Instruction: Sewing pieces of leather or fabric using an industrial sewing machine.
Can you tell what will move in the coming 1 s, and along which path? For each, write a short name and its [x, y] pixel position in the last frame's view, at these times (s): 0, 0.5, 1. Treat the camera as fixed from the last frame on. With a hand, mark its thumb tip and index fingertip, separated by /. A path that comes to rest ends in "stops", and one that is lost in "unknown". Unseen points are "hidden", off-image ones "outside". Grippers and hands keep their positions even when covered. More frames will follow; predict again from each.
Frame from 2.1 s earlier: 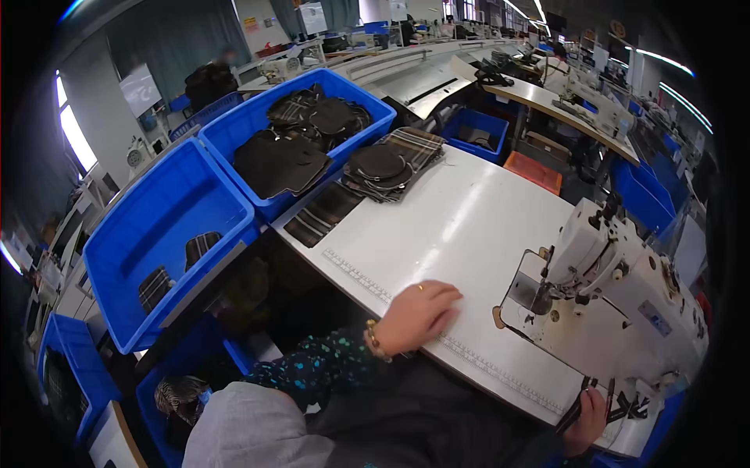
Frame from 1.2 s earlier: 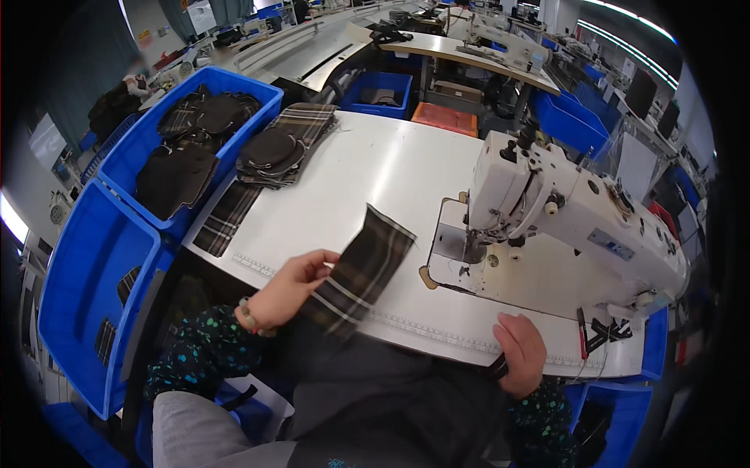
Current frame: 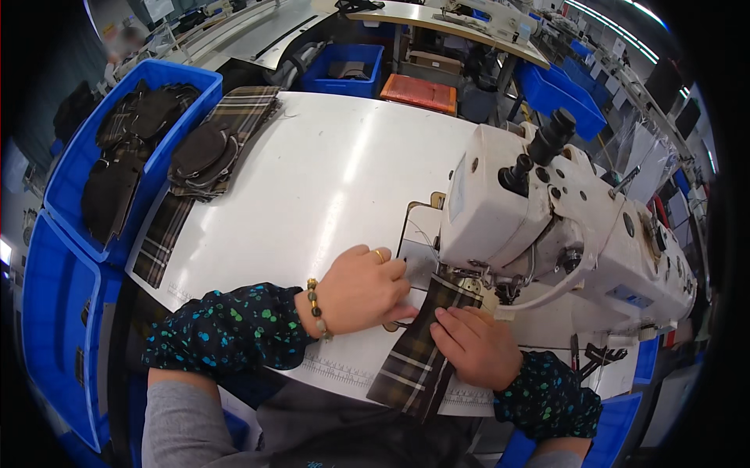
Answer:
plaid fabric strip: [422, 345] [430, 357] [434, 356]
left hand: [407, 307]/[396, 285] [413, 339]/[431, 311] [414, 346]/[433, 302]

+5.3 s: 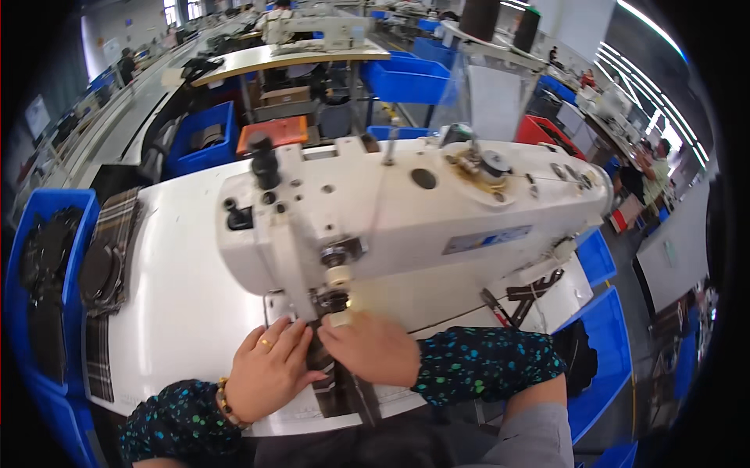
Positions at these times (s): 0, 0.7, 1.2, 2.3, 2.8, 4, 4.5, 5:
plaid fabric strip: [334, 377] [342, 356] [346, 362] [348, 365] [348, 361] [348, 363] [346, 364] [348, 358]
dark zipper: [355, 384] [337, 361] stops
left hand: [318, 377]/[302, 335] [324, 381]/[305, 337] [324, 392]/[313, 331] [316, 360]/[304, 324] [304, 358]/[304, 325] [312, 357]/[310, 319] [312, 356]/[311, 319] [314, 348]/[311, 314]
right hand: [342, 353]/[322, 332] [341, 349]/[319, 325] [343, 347]/[321, 328] [351, 360]/[329, 315] [362, 364]/[331, 319] [365, 367]/[335, 320] [358, 367]/[326, 320] [353, 357]/[328, 311]

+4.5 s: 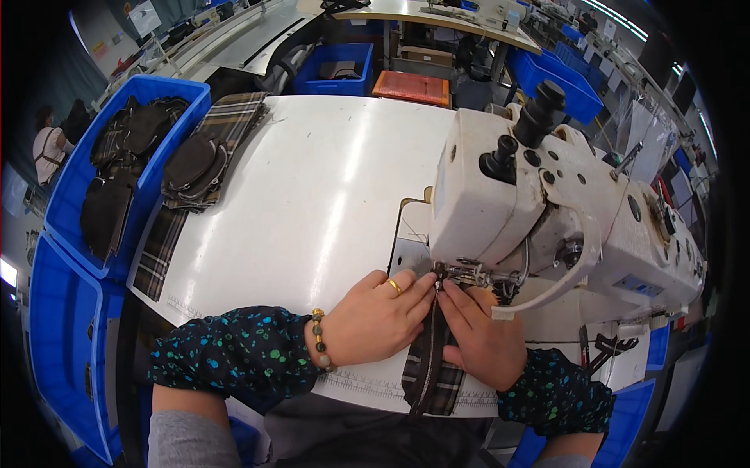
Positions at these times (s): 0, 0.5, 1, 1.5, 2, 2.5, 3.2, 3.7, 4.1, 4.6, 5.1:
plaid fabric strip: [442, 349] [447, 343] [458, 330] [457, 331] [456, 331] [453, 331] [453, 331] [456, 330] [456, 331] [455, 336] [453, 339]
dark zipper: [434, 339] [437, 337] [434, 334] [429, 334] [428, 332] [422, 325] [419, 329] [422, 329] [427, 325] [428, 331] [429, 331]
left hand: [411, 328]/[429, 291] [418, 321]/[432, 285] [398, 401]/[413, 383] [398, 396]/[408, 388] [395, 390]/[407, 381] [375, 364]/[372, 344] [385, 378]/[390, 363] [388, 390]/[409, 378] [406, 394]/[421, 380] [393, 406]/[417, 394] [390, 412]/[414, 397]
right hand: [447, 355]/[443, 297] [448, 343]/[449, 288] [438, 388]/[445, 371] [431, 391]/[429, 379] [425, 391]/[430, 384] [421, 395]/[404, 384] [425, 407]/[423, 394] [397, 423]/[411, 392] [406, 418]/[417, 395] [418, 412]/[421, 401] [425, 358]/[433, 326]

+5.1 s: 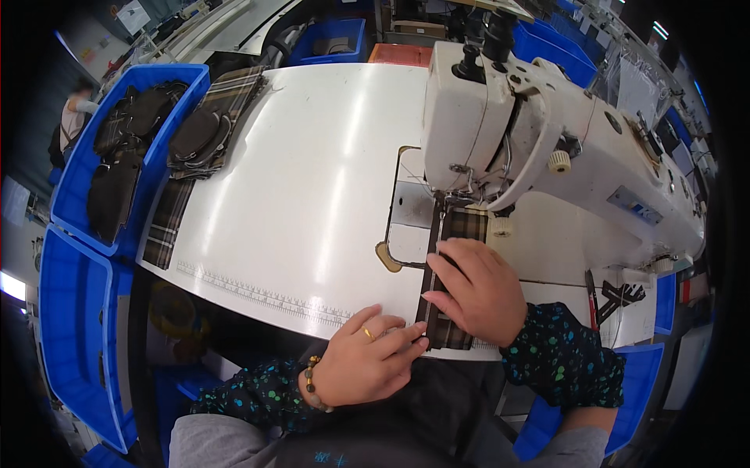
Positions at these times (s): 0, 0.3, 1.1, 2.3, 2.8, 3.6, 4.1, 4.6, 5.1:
plaid fabric strip: [459, 278] [454, 287] [460, 282] [454, 286] [456, 311] [450, 324] [468, 336] stops
dark zipper: [435, 271] [437, 273] [442, 275] [436, 264] [450, 304] hidden hidden hidden hidden
dark leather panel with slot: [114, 197] [114, 197] [109, 196] [360, 276] [402, 309] [401, 318] [397, 320] [398, 319] [395, 297]
left hand: [401, 361]/[425, 342] [409, 366]/[427, 344] [145, 201]/[137, 199] [365, 199]/[349, 176] [446, 247]/[436, 216] [426, 280]/[444, 233] [426, 274]/[440, 226] [428, 267]/[445, 228] [425, 237]/[431, 204]
right hand: [433, 301]/[438, 264] [436, 296]/[447, 236] [441, 294]/[452, 230] [433, 291]/[441, 238] [447, 288]/[450, 256] [436, 313]/[440, 256] [441, 306]/[450, 269] [442, 305]/[449, 270] [435, 310]/[444, 242]

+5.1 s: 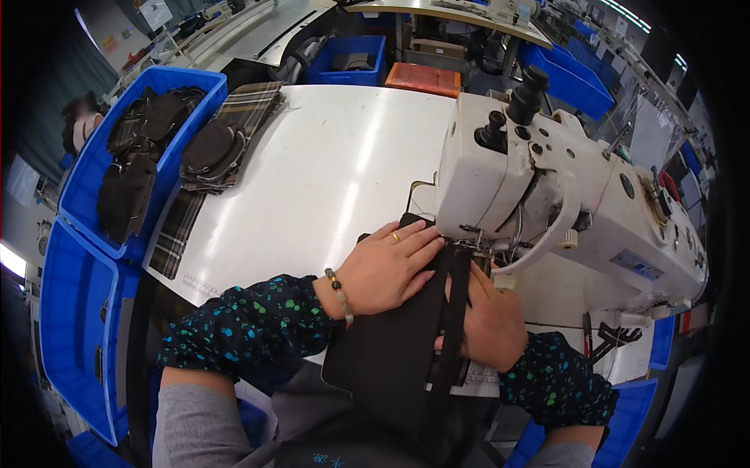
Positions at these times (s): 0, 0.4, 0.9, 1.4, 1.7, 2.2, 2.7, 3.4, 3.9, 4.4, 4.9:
plaid fabric strip: [463, 370] [459, 370] [459, 369] [458, 369] [458, 369] [464, 341] [462, 354] [466, 350] [473, 316] stops
dark leather panel with slot: [396, 331] [395, 310] [400, 306] [400, 306] [401, 307] [403, 308] [403, 309] [402, 302] [397, 295] stops
left hand: [430, 274]/[439, 241] [426, 262]/[434, 231] [424, 305]/[440, 268] [425, 303]/[439, 269] [424, 300]/[440, 266] [428, 303]/[442, 267] [429, 308]/[441, 266] [429, 304]/[443, 264] [405, 408]/[428, 372] [388, 356]/[405, 349] [391, 368]/[407, 356]
right hand: [433, 343]/[448, 279] [427, 347]/[447, 278] [425, 348]/[449, 280] [425, 347]/[449, 280] [427, 348]/[449, 281] [465, 324]/[462, 293] [441, 325]/[456, 271] [445, 321]/[459, 267] [485, 341]/[493, 320] [427, 375]/[426, 364] [435, 377]/[433, 373]

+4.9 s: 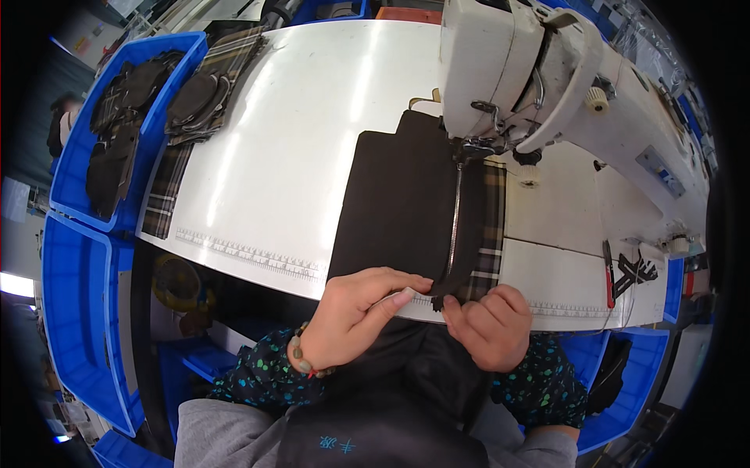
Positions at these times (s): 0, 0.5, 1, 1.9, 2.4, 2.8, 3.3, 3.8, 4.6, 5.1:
plaid fabric strip: [492, 234] [491, 238] [493, 232] [488, 277] [493, 234] stops
dark zipper: [455, 228] [454, 233] [454, 228] [455, 234] [446, 254] stops
dark leather panel with slot: [407, 213] [403, 221] [403, 216] [408, 240] [420, 232] [429, 233] stops
left hand: [406, 300]/[423, 285] [410, 329]/[440, 305] [437, 354]/[438, 309] [446, 227]/[444, 160] [458, 244]/[460, 182] [461, 247]/[460, 188] [464, 247]/[461, 192] [463, 245]/[460, 190] stops
right hand: [456, 311]/[453, 305] [448, 333]/[463, 335] [470, 313]/[484, 301] [452, 274]/[458, 206] unknown

